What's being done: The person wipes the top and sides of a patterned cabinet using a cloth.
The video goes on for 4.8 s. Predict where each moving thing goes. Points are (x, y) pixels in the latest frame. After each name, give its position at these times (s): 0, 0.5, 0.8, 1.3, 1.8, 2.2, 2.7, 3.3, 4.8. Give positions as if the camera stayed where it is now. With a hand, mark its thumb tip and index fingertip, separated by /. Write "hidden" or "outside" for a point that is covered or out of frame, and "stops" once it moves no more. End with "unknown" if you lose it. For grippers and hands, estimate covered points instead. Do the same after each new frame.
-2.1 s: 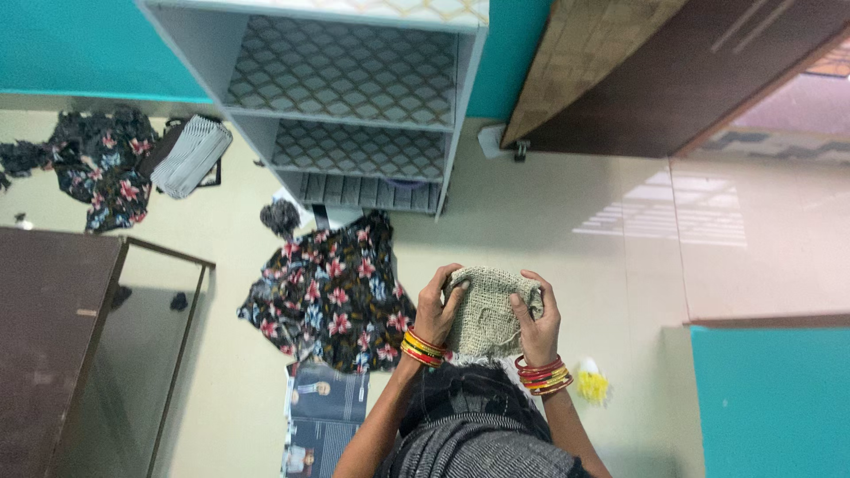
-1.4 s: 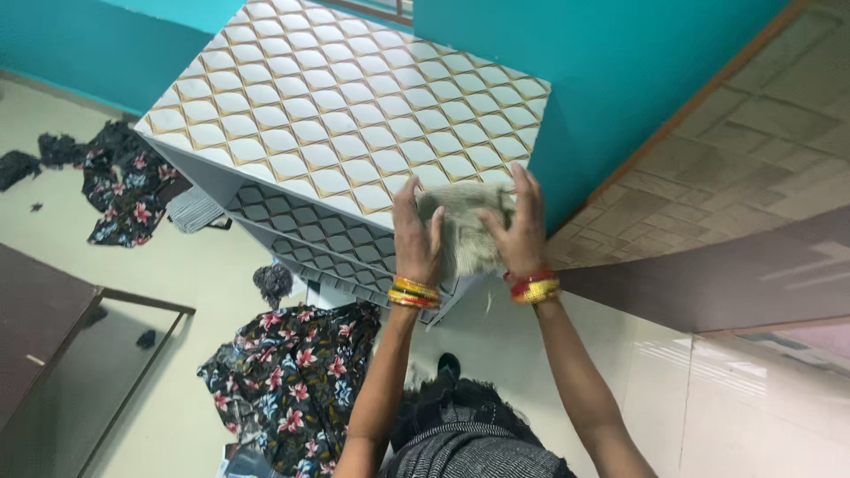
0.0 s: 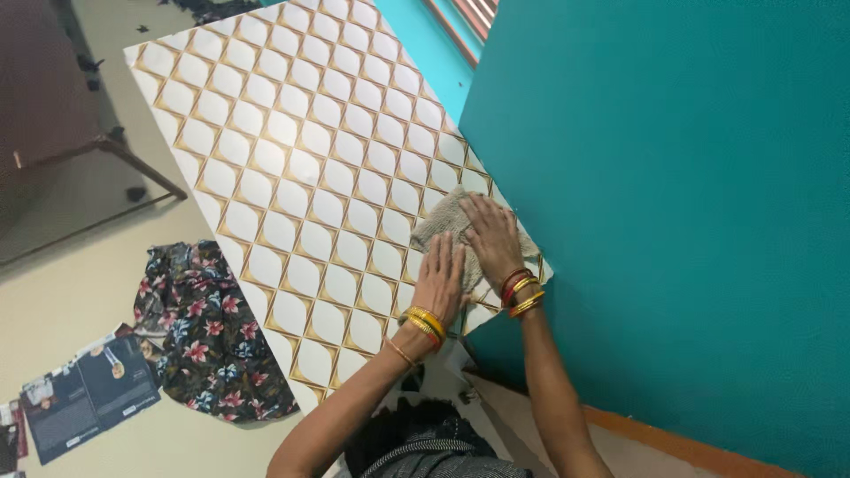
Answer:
beige woven cloth: (465, 239) (456, 266) (376, 310) (295, 350) (294, 267) (366, 199) (458, 207) (354, 319) (263, 276)
left hand: (472, 294)/(459, 241) (470, 318)/(446, 270) (383, 365)/(366, 326) (321, 407)/(282, 370) (317, 324)/(281, 281) (378, 246)/(354, 203) (457, 250)/(445, 205) (368, 366)/(340, 323) (232, 312)/(241, 263)
right hand: (468, 231)/(464, 201) (457, 266)/(460, 232) (372, 331)/(374, 289) (286, 405)/(269, 357) (292, 312)/(271, 268) (364, 230)/(350, 189) (449, 237)/(449, 194) (355, 348)/(344, 306) (249, 302)/(268, 261)

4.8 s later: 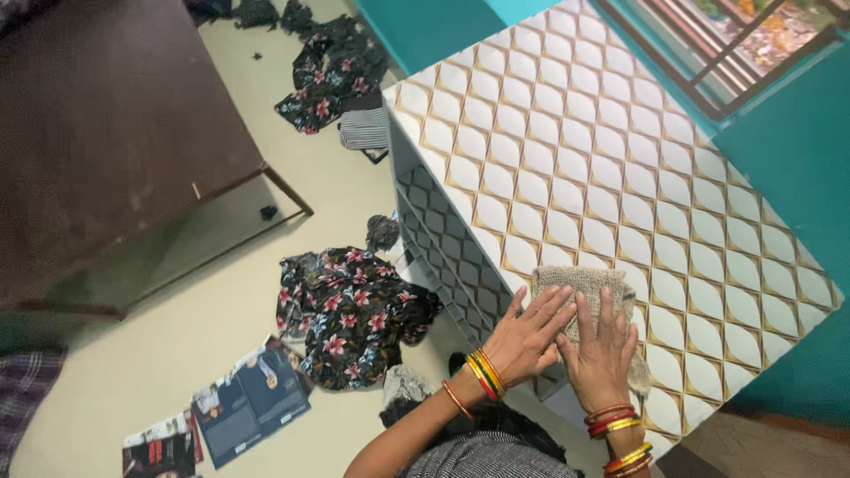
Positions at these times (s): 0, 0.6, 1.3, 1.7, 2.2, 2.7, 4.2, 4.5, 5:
beige woven cloth: (584, 313) (569, 288) (522, 207) (490, 144) (454, 94) (510, 51) (627, 75) (578, 35) (507, 73)
left hand: (554, 351)/(574, 302) (538, 313)/(565, 275) (492, 229)/(514, 192) (460, 169)/(482, 126) (414, 123)/(445, 80) (471, 75)/(505, 38) (590, 100)/(622, 68) (544, 65)/(569, 29) (475, 108)/(498, 68)
right hand: (557, 338)/(579, 297) (544, 298)/(576, 272) (492, 220)/(528, 192) (457, 170)/(488, 133) (421, 116)/(451, 79) (477, 70)/(511, 38) (594, 83)/(630, 59) (549, 47)/(577, 19) (481, 94)/(505, 60)

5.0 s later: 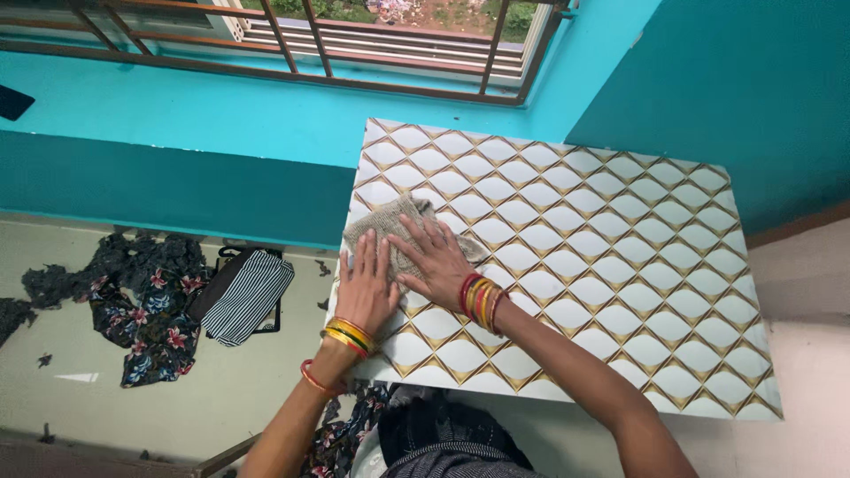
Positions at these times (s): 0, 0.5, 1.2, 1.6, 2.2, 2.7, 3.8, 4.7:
beige woven cloth: (398, 239) (448, 344) (527, 223) (618, 175) (712, 218) (701, 353) (423, 347) (731, 447)
left hand: (395, 284)/(384, 239) (439, 395)/(433, 345) (520, 268)/(510, 226) (602, 207)/(600, 171) (703, 250)/(701, 212) (667, 386)/(686, 342) (411, 387)/(404, 344) outside/(734, 463)
right hand: (399, 279)/(391, 235) (443, 397)/(440, 347) (525, 264)/(522, 222) (617, 201)/(622, 165) (708, 247)/(723, 212) (683, 386)/(709, 347) (416, 389)/(418, 347) outside/(735, 462)

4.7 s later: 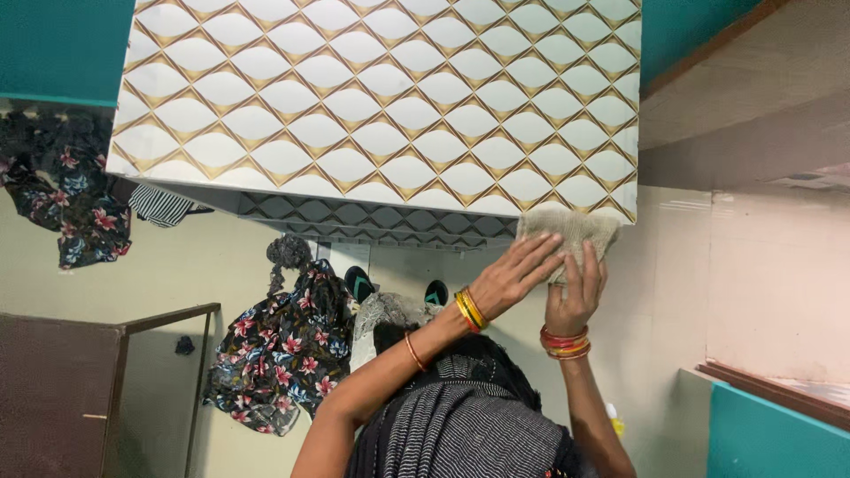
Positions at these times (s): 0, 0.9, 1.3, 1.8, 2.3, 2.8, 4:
beige woven cloth: (567, 239) (417, 221) (310, 211) hidden hidden hidden (153, 212)
left hand: (534, 275)/(558, 248) (399, 250)/(405, 241) (300, 235)/(302, 208) (278, 230)/(287, 221) (418, 222)/(419, 215) (467, 248)/(470, 232) (150, 258)/(132, 235)
right hand: (563, 276)/(569, 253) (408, 250)/(417, 224) (302, 231)/(303, 204) (278, 226)/(284, 215) (420, 229)/(428, 221) (476, 251)/(485, 248) (205, 243)/(155, 218)

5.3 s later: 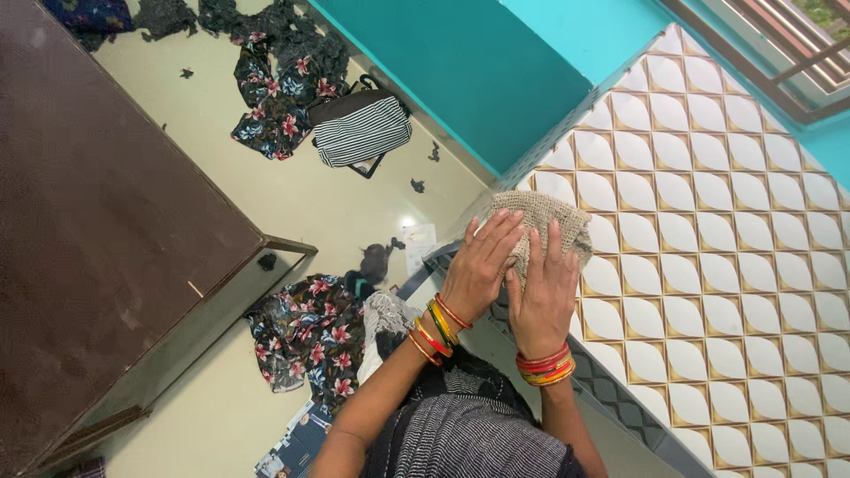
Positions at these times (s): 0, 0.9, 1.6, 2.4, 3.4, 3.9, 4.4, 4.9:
beige woven cloth: (534, 232) (541, 186) (554, 164) (618, 111) (565, 128) (470, 219) (531, 154) (582, 99)
left hand: (509, 258)/(521, 225) (505, 197)/(536, 167) (518, 169)/(558, 149) (576, 100)/(624, 90) (533, 132)/(558, 130) (456, 197)/(467, 213) (502, 154)/(527, 158) (546, 112)/(577, 105)
right hand: (510, 269)/(536, 229) (499, 206)/(543, 175) (513, 170)/(560, 159) (562, 113)/(621, 106) (558, 101)/(580, 95) (471, 207)/(473, 205) (517, 142)/(542, 127) (563, 85)/(590, 76)

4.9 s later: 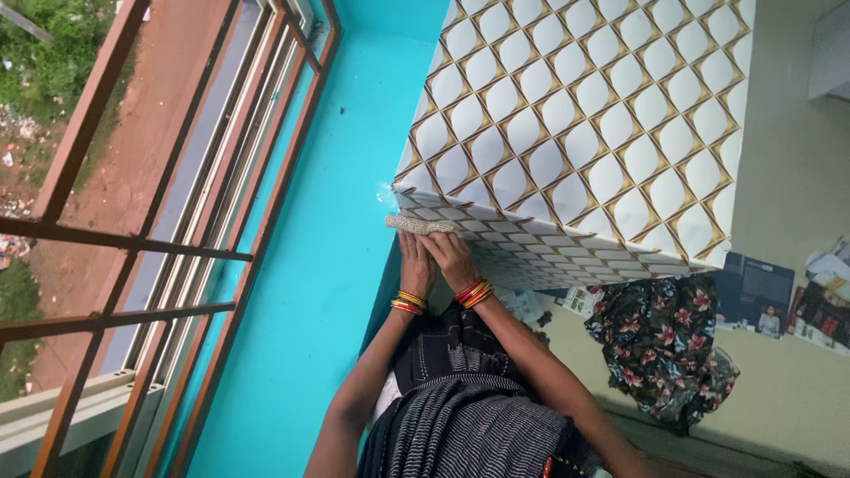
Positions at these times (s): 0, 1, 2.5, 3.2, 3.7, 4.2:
beige woven cloth: (424, 227) (611, 261) (542, 251) (487, 248) (539, 267) (475, 247)
left hand: (430, 253)/(418, 229) (587, 284)/(603, 263) (533, 271)/(537, 254) (481, 257)/(474, 248) (528, 276)/(531, 267) (475, 261)/(469, 253)
right hand: (434, 252)/(422, 232) (627, 274)/(663, 268) (555, 263)/(579, 248) (485, 251)/(496, 249) (534, 274)/(558, 275) (462, 261)/(469, 254)

